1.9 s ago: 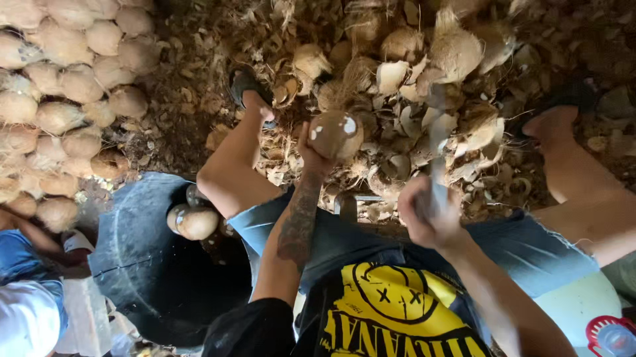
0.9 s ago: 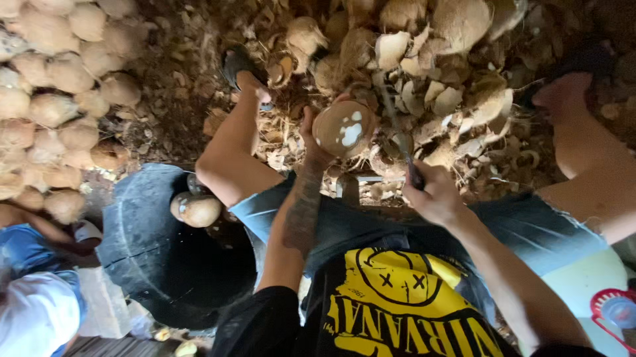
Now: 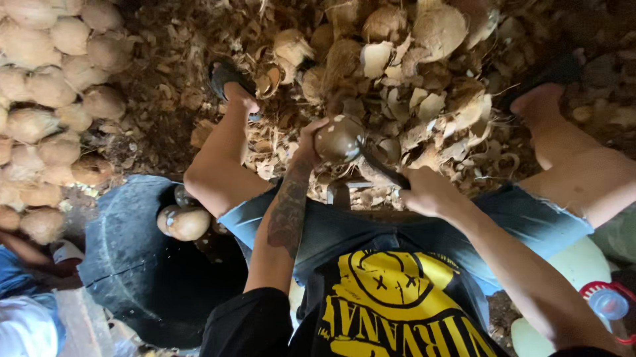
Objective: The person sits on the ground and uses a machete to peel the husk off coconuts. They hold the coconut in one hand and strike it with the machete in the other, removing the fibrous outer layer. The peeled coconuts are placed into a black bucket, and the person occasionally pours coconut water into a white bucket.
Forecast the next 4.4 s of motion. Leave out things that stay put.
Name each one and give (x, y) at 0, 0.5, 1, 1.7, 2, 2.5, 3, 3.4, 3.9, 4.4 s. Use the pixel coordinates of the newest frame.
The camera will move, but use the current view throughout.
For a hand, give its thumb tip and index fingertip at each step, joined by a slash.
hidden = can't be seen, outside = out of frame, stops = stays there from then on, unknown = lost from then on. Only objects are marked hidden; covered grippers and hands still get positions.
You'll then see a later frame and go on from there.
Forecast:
machete: (374, 164) (462, 212) (515, 235) (392, 175) (397, 158) (391, 158) (367, 157) (357, 158) (345, 150) (438, 211)
shelled coconut with white spots: (338, 140) (336, 131) (330, 130) (336, 127) (335, 131) (329, 147) (332, 132) (320, 127) (317, 120) (329, 134)
left hand: (329, 120)/(339, 122) (315, 122)/(327, 118) (312, 115)/(327, 113) (311, 118)/(329, 118) (314, 118)/(333, 117) (306, 122)/(329, 126) (308, 123)/(327, 120) (292, 113)/(312, 106) (289, 116)/(306, 109) (306, 123)/(324, 123)
right hand: (404, 200)/(402, 191) (391, 197)/(400, 211) (383, 191)/(388, 199) (374, 199)/(375, 197) (389, 197)/(395, 205) (393, 196)/(395, 196) (379, 203)/(380, 199) (366, 208)/(374, 215) (362, 199)/(366, 184) (385, 206)/(391, 205)

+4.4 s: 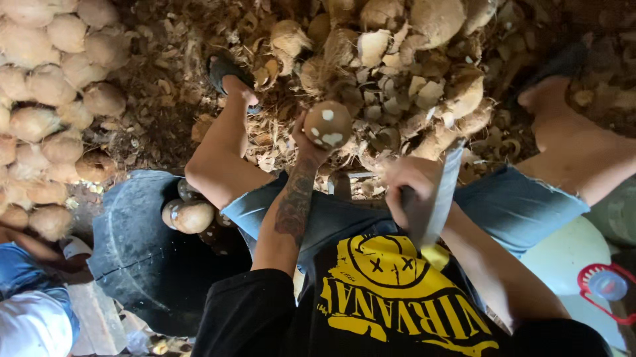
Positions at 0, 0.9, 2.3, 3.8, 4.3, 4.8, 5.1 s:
machete: (437, 198) (394, 145) (391, 152) (402, 130) (389, 126) (375, 132) (359, 141)
shelled coconut with white spots: (328, 125) (327, 132) (333, 116) (346, 117) (333, 126) (336, 121) (332, 120)
left hand: (305, 114)/(323, 114) (312, 114)/(331, 102) (310, 100)/(332, 103) (321, 104)/(344, 102) (318, 112)/(334, 113) (311, 108)/(329, 110) (312, 106)/(335, 109)
right hand: (385, 195)/(391, 193) (396, 182)/(407, 189) (382, 182)/(387, 179) (395, 177)/(399, 187) (394, 180)/(398, 183) (379, 187)/(380, 187) (380, 188)/(384, 192)

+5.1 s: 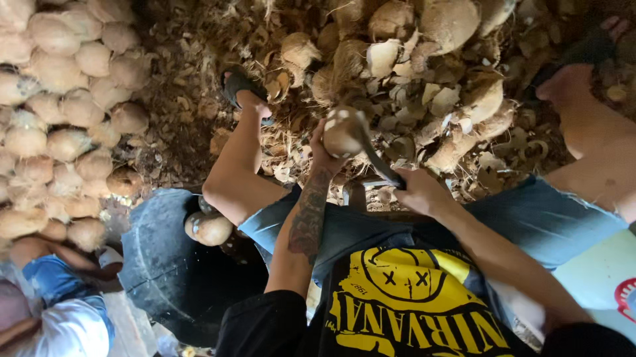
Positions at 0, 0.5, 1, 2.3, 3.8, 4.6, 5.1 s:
machete: (373, 154) (372, 156) (378, 186) (400, 56) (380, 67) stops
shelled coconut with white spots: (345, 132) (344, 130) (351, 136) (351, 141) (227, 216) (247, 222) hidden
left hand: (324, 120)/(347, 121) (320, 121)/(344, 118) (330, 122)/(347, 127) (339, 121)/(351, 118) (198, 250)/(229, 219) (221, 243)/(246, 223) (169, 235)/(185, 221)
right hand: (396, 201)/(400, 205) (401, 199)/(403, 193) (399, 221)/(406, 197) (410, 99)/(422, 83) (207, 213)/(226, 207) (239, 222)/(241, 213) (229, 150)/(228, 147)

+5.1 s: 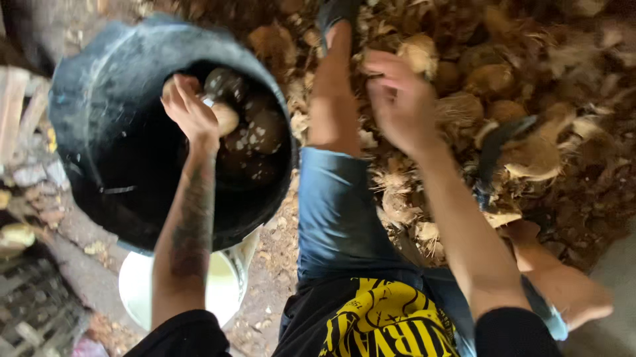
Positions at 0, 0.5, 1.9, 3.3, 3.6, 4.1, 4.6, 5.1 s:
machete: (494, 149) (494, 149) (564, 122) (515, 200) (545, 239) (444, 215) (441, 202) (454, 200)
fibrous brown coconut: (418, 55) (418, 55) (472, 73) (443, 124) (421, 144) (416, 150) (415, 157) (421, 157)
left hand: (177, 83)/(201, 84) (389, 55)/(395, 44) (458, 109)/(478, 48) (420, 101)/(440, 102) (410, 113)/(424, 124) (408, 122)/(420, 131) (406, 134)/(416, 139) (410, 137)/(423, 143)
right hand: (371, 90)/(365, 83) (492, 197)/(490, 192) (517, 155)/(508, 165) (466, 206)/(469, 219) (455, 253)/(459, 259) (419, 249)/(420, 252) (413, 253)/(412, 259) (422, 255)/(417, 257)

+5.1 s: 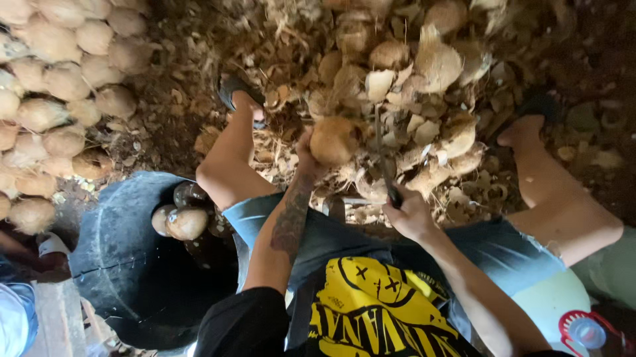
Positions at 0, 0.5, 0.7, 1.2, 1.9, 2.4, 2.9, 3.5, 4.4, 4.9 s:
machete: (384, 154) (364, 170) (403, 245) (430, 171) (476, 262) (425, 252) (441, 179) (479, 226) (367, 169) (375, 173)
right hand: (385, 218)/(388, 221) (380, 228)/(386, 235) (371, 237)/(379, 240) (390, 228)/(392, 232) (387, 206)/(392, 189) (390, 225)/(389, 241) (393, 221)/(395, 225) (386, 227)/(392, 231) (374, 228)/(385, 238) (377, 225)/(383, 223)

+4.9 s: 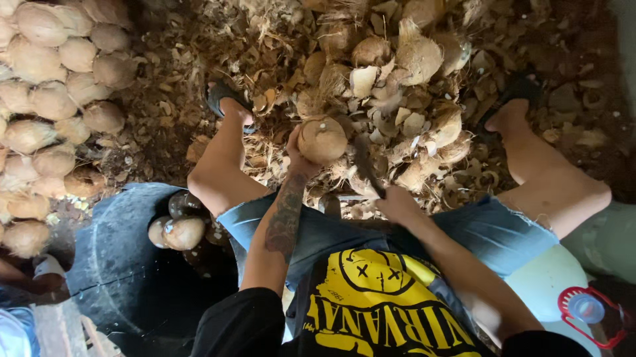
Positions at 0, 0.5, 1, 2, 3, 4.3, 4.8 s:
machete: (366, 164) (460, 239) (419, 149) (379, 156) (370, 164) (389, 159) (355, 162)
left hand: (298, 128)/(322, 123) (301, 122)/(318, 123) (299, 126)/(324, 122) (292, 125)/(313, 118) (309, 124)/(329, 124) (286, 131)/(307, 119) (317, 127)/(327, 126)
right hand: (372, 215)/(379, 212) (372, 212)/(375, 205) (377, 202)/(379, 200) (382, 204)/(388, 206) (389, 217)/(396, 216) (388, 205)/(391, 209) (367, 213)/(373, 208)

